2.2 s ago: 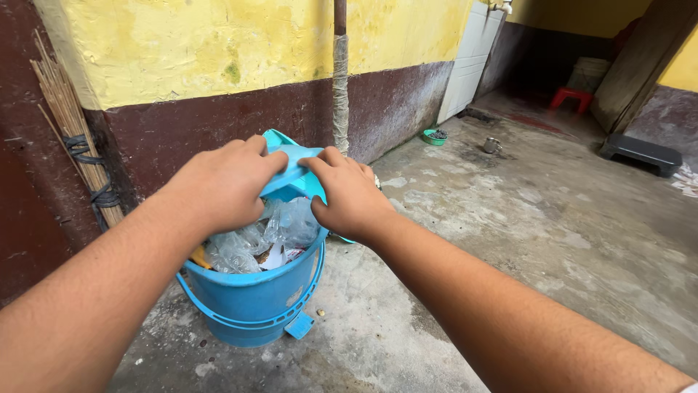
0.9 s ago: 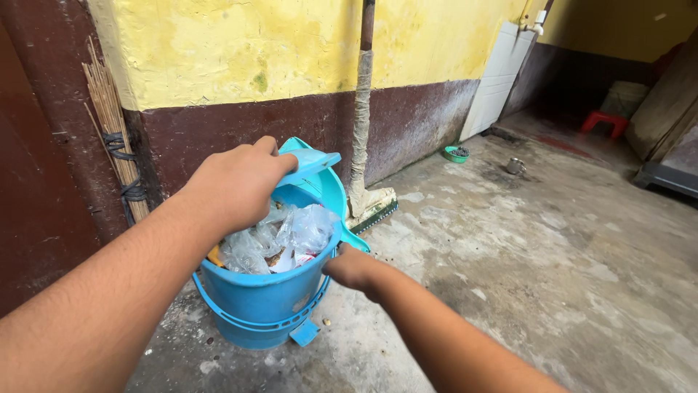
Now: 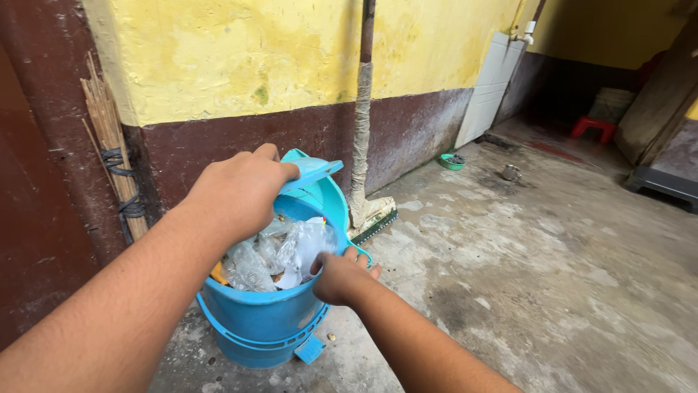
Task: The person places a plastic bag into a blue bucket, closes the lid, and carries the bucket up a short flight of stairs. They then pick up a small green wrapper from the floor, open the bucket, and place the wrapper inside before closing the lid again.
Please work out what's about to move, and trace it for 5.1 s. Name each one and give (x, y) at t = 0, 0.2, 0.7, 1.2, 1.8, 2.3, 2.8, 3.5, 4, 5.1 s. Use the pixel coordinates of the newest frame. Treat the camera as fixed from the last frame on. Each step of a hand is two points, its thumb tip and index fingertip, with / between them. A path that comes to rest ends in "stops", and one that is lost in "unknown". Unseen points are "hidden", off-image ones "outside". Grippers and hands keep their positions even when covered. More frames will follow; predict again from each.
blue pedal bucket with lid and handle: (265, 293) (266, 294) (263, 276) (261, 267) (253, 266) (257, 271) (254, 264) (334, 302) (449, 306) (441, 302)
left hand: (258, 200)/(292, 179) (258, 218)/(291, 188) (253, 267)/(282, 228) (253, 300)/(290, 256) (254, 306)/(286, 265) (257, 313)/(291, 266) (268, 338)/(282, 254) (310, 172)/(316, 162) (416, 250)/(422, 231) (380, 222)/(384, 213)
right hand: (326, 292)/(316, 273) (326, 261)/(334, 246) (350, 249)/(340, 256) (341, 274)/(334, 289) (327, 283)/(293, 310) (353, 298)/(315, 323) (340, 238)/(327, 251) (344, 127)/(354, 148) (482, 158)/(479, 173) (492, 141)/(478, 171)

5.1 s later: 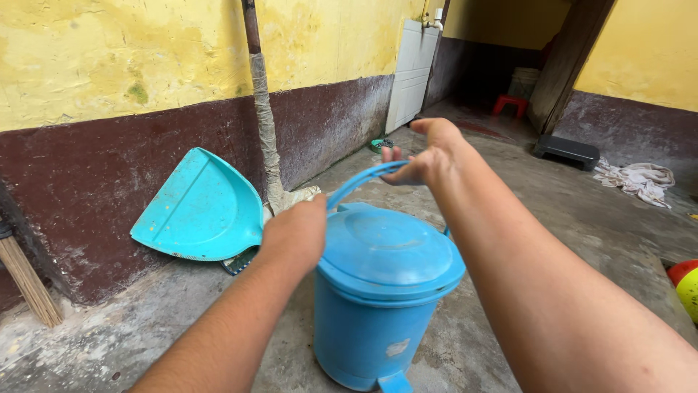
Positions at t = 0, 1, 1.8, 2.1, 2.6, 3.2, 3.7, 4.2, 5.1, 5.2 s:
blue pedal bucket with lid and handle: (382, 293) (336, 290) (351, 280) (355, 281) (343, 287) (345, 297) (355, 287) (344, 286) (335, 290) (334, 290)
left hand: (312, 220)/(316, 210) (276, 213)/(266, 195) (348, 174)/(324, 182) (371, 197)/(353, 163) (365, 186)/(336, 178) (361, 175)/(341, 170) (374, 179)/(357, 179) (304, 189)/(283, 174) (252, 252)/(229, 272) (251, 253)/(235, 280)
right hand: (415, 128)/(407, 159) (354, 139)/(346, 177) (427, 205)/(425, 198) (410, 142)/(414, 151) (375, 177)/(379, 191) (378, 316)/(349, 279) (399, 264)/(378, 247) (422, 253)/(429, 254) (405, 248)/(405, 267) (405, 247)/(407, 269)

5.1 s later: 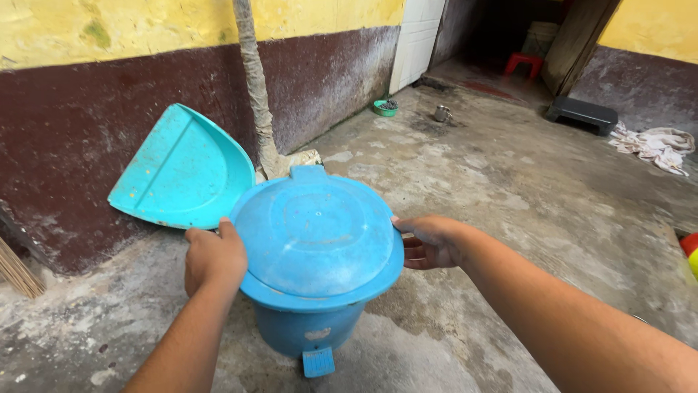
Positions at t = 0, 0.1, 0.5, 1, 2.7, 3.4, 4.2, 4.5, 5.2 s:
blue pedal bucket with lid and handle: (314, 262) (314, 261) (312, 261) (315, 260) (341, 256) (375, 234) (356, 207) (358, 240) (179, 25)
left hand: (224, 221)/(202, 242) (223, 222)/(209, 250) (224, 222)/(215, 250) (229, 220)/(226, 216) unknown
right hand: (391, 219)/(390, 239) (391, 219)/(392, 241) (387, 218)/(387, 242) (394, 217)/(391, 219) (369, 135)/(423, 56) (414, 211)/(409, 131) (608, 63)/(516, 77) (655, 40)/(531, 63) unknown

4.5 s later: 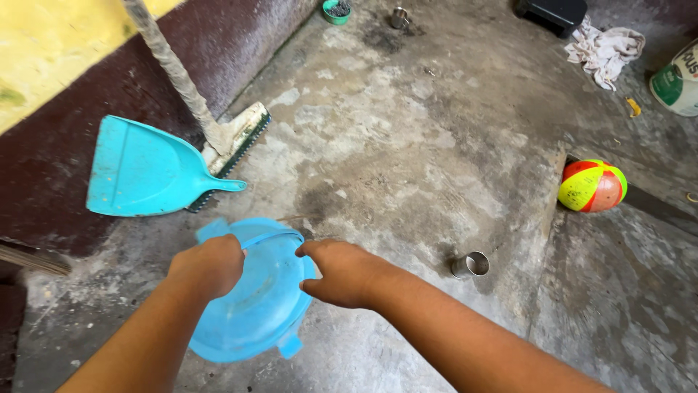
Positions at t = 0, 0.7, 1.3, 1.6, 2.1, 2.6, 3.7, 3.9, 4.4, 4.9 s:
blue pedal bucket with lid and handle: (251, 293) (169, 284) (127, 283) (113, 259) (51, 328) outside hidden hidden hidden hidden
left hand: (241, 252)/(230, 257) (144, 205)/(154, 222) (13, 155)/(45, 174) outside/(3, 124) outside unknown
right hand: (304, 287)/(300, 250) (199, 303)/(206, 257) (162, 274)/(190, 220) (166, 242)/(189, 189) outside unknown

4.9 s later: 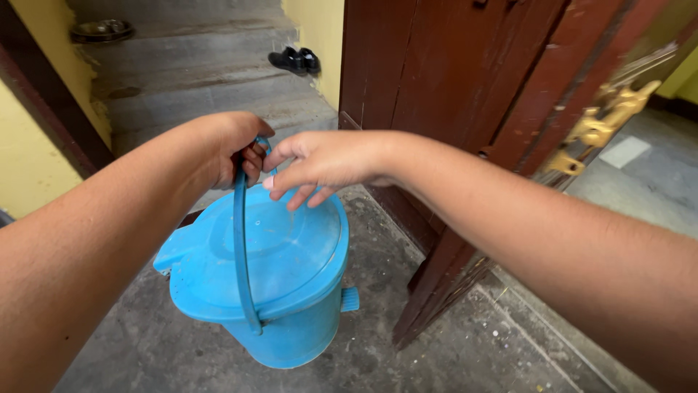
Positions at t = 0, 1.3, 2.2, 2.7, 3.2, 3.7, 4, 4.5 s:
blue pedal bucket with lid and handle: (265, 271) (233, 99) (222, 69) (229, 67) (245, 64) (256, 60) stops
left hand: (270, 127)/(258, 139) (227, 24)/(223, 29) (222, 21)/(219, 21) (228, 29)/(224, 26) (245, 32)/(242, 33) (262, 29)/(258, 30) (264, 32)/(261, 33) (268, 31)/(265, 32)
right hand: (266, 186)/(265, 173) (222, 20)/(223, 32) (223, 10)/(221, 19) (231, 7)/(228, 15) (254, 12)/(252, 20) (265, 1)/(265, 8) (266, 2)/(268, 9) (269, 3)/(272, 10)

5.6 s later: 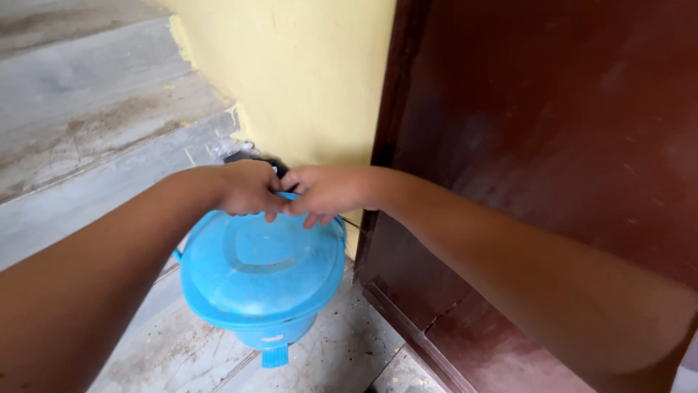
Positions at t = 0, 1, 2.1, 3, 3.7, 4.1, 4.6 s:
blue pedal bucket with lid and handle: (264, 273) (314, 253) (335, 261) (339, 260) (340, 260) (336, 263) (328, 263)
left hand: (288, 211)/(266, 218) (326, 214)/(322, 222) (311, 243)/(321, 238) (298, 245)/(299, 248) (298, 256)/(294, 223) (295, 263)/(292, 217) (292, 261)/(297, 238)
right hand: (288, 210)/(281, 190) (331, 232)/(328, 224) (350, 259)/(344, 234) (372, 223)/(365, 222) (367, 231)/(349, 207) (371, 238)/(354, 220) (369, 241)/(346, 220)

